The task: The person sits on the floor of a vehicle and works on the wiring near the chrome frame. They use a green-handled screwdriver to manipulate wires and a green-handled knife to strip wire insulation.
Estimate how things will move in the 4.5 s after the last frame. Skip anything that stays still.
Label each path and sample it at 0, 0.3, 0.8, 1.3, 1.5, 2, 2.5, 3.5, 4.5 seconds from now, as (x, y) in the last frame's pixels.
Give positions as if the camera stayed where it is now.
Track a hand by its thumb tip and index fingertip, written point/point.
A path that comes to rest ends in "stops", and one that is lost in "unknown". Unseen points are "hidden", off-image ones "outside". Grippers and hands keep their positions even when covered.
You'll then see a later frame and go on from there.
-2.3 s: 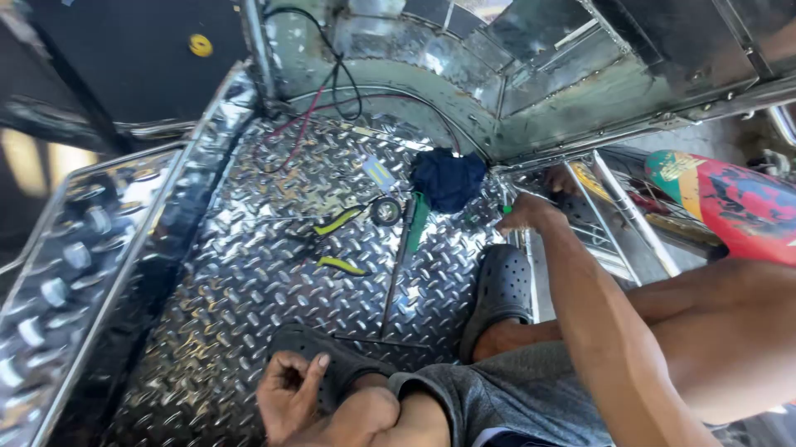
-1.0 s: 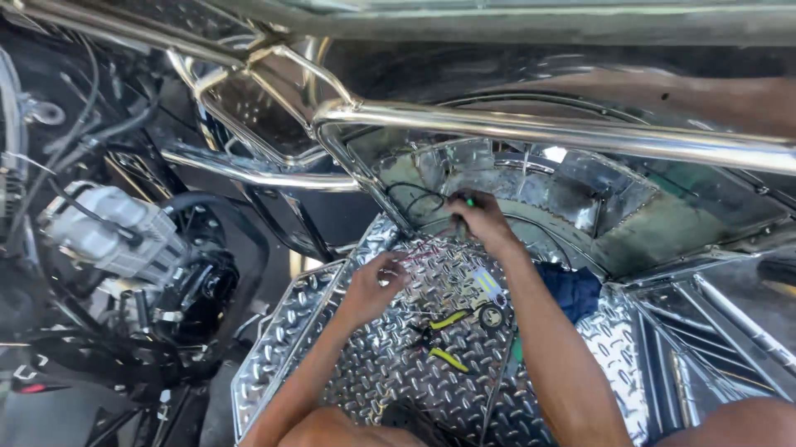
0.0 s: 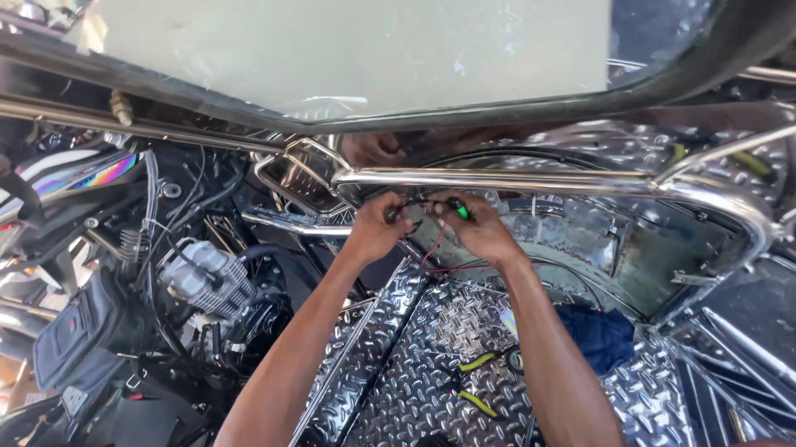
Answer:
green lighter: (461, 211) (437, 224) (407, 221) (397, 220) (408, 223) (410, 235) (473, 252) (539, 237) (520, 200)
red and black wires: (435, 242) (415, 239) (395, 234) (393, 234) (394, 230) (400, 254) (456, 279) (546, 263) (540, 260)
left hand: (409, 225)/(407, 213) (381, 202)/(373, 200) (374, 189)/(378, 187) (376, 199)/(371, 195) (366, 201)/(365, 196) (373, 206)/(372, 192) (377, 205)/(379, 201) (372, 218)/(381, 224) (364, 203)/(366, 211)
right hand: (434, 211)/(430, 203) (411, 234)/(410, 215) (391, 219)/(388, 214) (389, 222)/(390, 216) (391, 226)/(382, 213) (396, 232)/(389, 211) (448, 244)/(452, 237) (512, 225)/(515, 221) (504, 188)/(521, 182)

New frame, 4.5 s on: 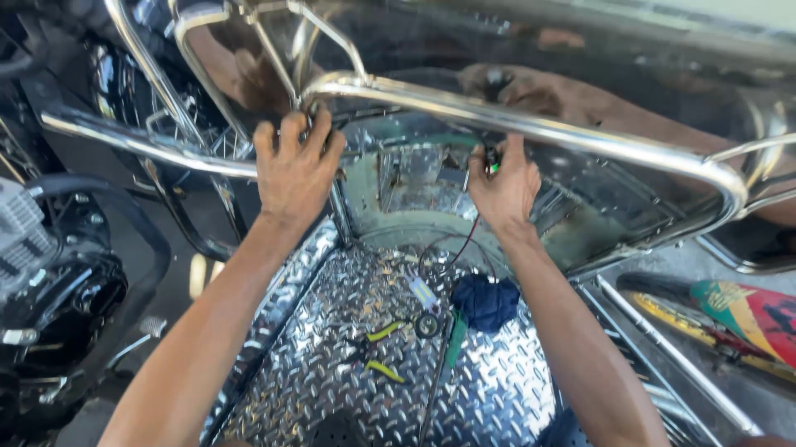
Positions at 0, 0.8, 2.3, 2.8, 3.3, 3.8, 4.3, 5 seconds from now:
green lighter: (493, 164) (478, 202) (480, 200) (479, 199) (473, 198) (464, 199) (459, 203) (397, 240)
red and black wires: (473, 230) (441, 237) (409, 243) (399, 242) (401, 241) (407, 245) (403, 248) (370, 267)
left hand: (334, 129)/(331, 140) (327, 150)/(348, 124) (438, 163)/(473, 111) (429, 153)/(468, 112) (428, 173)/(457, 151) (398, 232)/(406, 213) (369, 235)/(378, 217) (372, 227)/(375, 228)
right hand: (480, 148)/(497, 146) (461, 193)/(462, 186) (479, 163)/(481, 164) (480, 162)/(483, 161) (474, 165)/(478, 159) (432, 195)/(441, 183) (434, 196)/(435, 183) (377, 244)/(376, 226)

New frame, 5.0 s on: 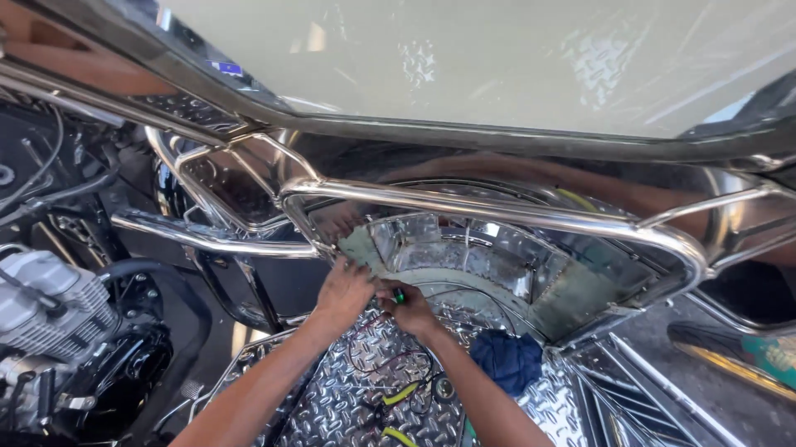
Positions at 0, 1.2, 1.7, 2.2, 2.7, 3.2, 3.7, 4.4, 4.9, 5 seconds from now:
green lighter: (398, 297) (397, 284) (375, 272) (371, 259) (370, 268) (366, 271) (372, 281) (362, 279) stops
red and black wires: (371, 325) (384, 309) (371, 314) (372, 314) (364, 313) (364, 315) (409, 295) (409, 307) stops
left hand: (369, 287)/(373, 287) (370, 320)/(374, 299) (362, 314)/(366, 294) (355, 317)/(359, 298) (353, 319)/(358, 299) (358, 317)/(360, 297) (356, 315)/(359, 297) (325, 316)/(319, 292) stops
right hand: (378, 302)/(378, 285) (379, 291)/(379, 280) (355, 268)/(353, 263) (346, 257)/(353, 259) (349, 264)/(349, 262) (348, 265)/(352, 262) (366, 272)/(367, 250) (341, 278)/(355, 272) (346, 266)/(359, 275) (346, 265)/(360, 273)

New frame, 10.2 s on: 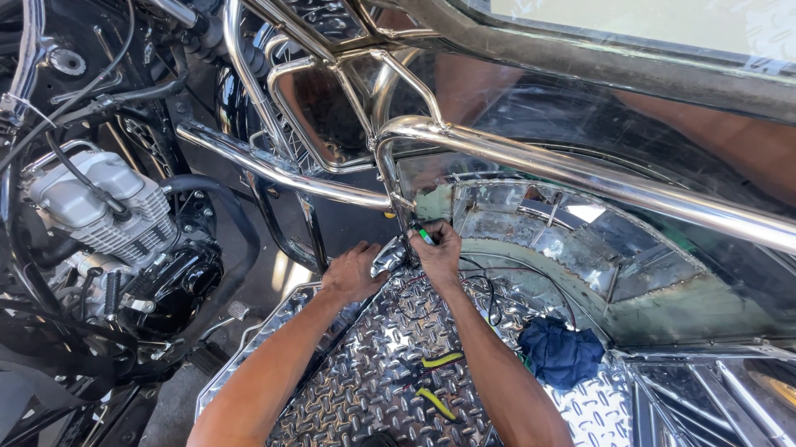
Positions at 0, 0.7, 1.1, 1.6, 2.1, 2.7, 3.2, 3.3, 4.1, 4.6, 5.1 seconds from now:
right hand: (410, 230)/(421, 231) (408, 231)/(420, 232) (409, 232)/(421, 232) (408, 232)/(420, 232) (409, 232)/(421, 231) (409, 232)/(421, 231) (409, 233)/(421, 233) (411, 233)/(422, 232) (426, 219)/(414, 232) stops

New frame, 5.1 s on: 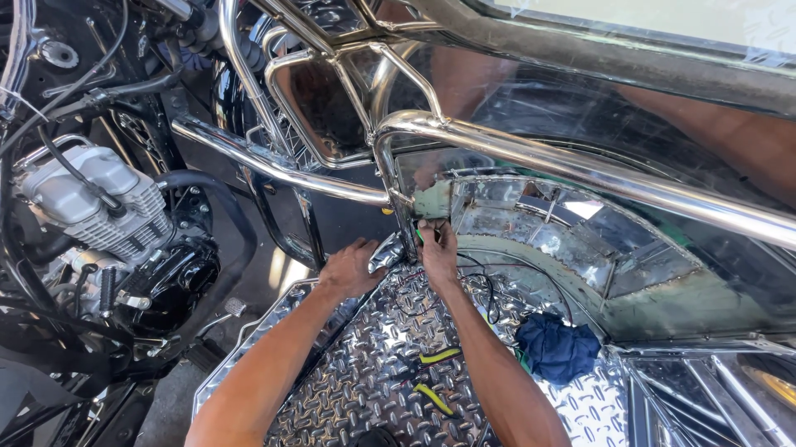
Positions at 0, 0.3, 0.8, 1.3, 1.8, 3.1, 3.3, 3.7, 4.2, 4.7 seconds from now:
right hand: (421, 219)/(424, 228) (418, 227)/(430, 234) (410, 232)/(422, 233) stops

